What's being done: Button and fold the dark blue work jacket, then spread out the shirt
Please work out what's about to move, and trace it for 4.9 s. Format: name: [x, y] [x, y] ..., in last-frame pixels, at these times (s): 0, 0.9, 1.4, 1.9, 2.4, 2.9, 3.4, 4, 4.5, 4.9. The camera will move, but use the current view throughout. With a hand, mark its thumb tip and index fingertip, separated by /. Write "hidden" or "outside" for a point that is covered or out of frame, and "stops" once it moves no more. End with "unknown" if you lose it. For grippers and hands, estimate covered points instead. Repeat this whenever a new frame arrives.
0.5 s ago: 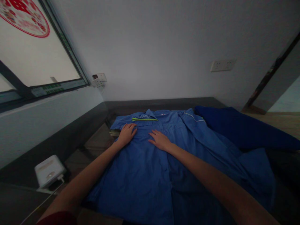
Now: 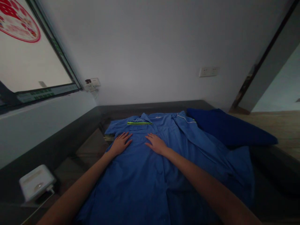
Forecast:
blue short-sleeved work shirt with yellow stripe: [163, 160] [163, 160] [163, 160] [163, 161] [157, 160] [157, 159] [160, 160] [155, 158] stops
left hand: [131, 141]/[132, 134] [134, 142]/[138, 138] [160, 133]/[162, 129] [159, 134]/[161, 130] [158, 129]/[160, 128] [176, 119]/[174, 117] [168, 113]/[166, 112] [150, 123]/[151, 120] [156, 121]/[158, 119] [162, 115]/[161, 117]
right hand: [145, 144]/[145, 137] [234, 161]/[245, 160] [240, 161]/[246, 152] unknown

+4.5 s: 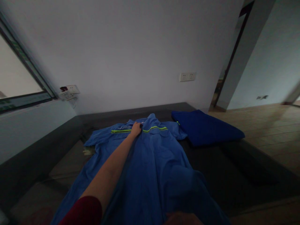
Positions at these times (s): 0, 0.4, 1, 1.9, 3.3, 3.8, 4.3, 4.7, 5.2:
left hand: [142, 127]/[143, 125] [147, 121]/[147, 123] [139, 129]/[140, 128] [124, 165]/[128, 158] outside/[74, 221] outside/[78, 205] unknown

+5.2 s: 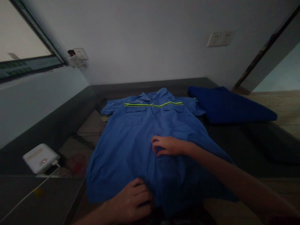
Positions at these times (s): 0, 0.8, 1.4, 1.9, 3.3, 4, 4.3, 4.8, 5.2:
blue short-sleeved work shirt with yellow stripe: [155, 136] [153, 136] [153, 136] [153, 137] [153, 130] stops
left hand: [151, 201]/[150, 206] [152, 204]/[155, 200] [162, 195]/[164, 194] [160, 197]/[161, 197] [151, 106]/[153, 103] [150, 101]/[149, 99] [150, 100]/[152, 97] [148, 100]/[149, 95] [158, 103]/[157, 100]
right hand: [158, 156]/[155, 154] [150, 150]/[152, 148] [150, 151]/[151, 148] [150, 152]/[150, 149] [155, 99]/[154, 100] [153, 98]/[152, 100] [154, 98]/[153, 98] [153, 99]/[152, 100] [167, 90]/[164, 88]

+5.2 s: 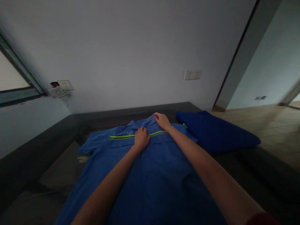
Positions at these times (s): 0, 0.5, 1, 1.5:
right hand: [156, 118]/[153, 116] [178, 128]/[177, 125] [183, 115]/[186, 114] [188, 111]/[189, 108]

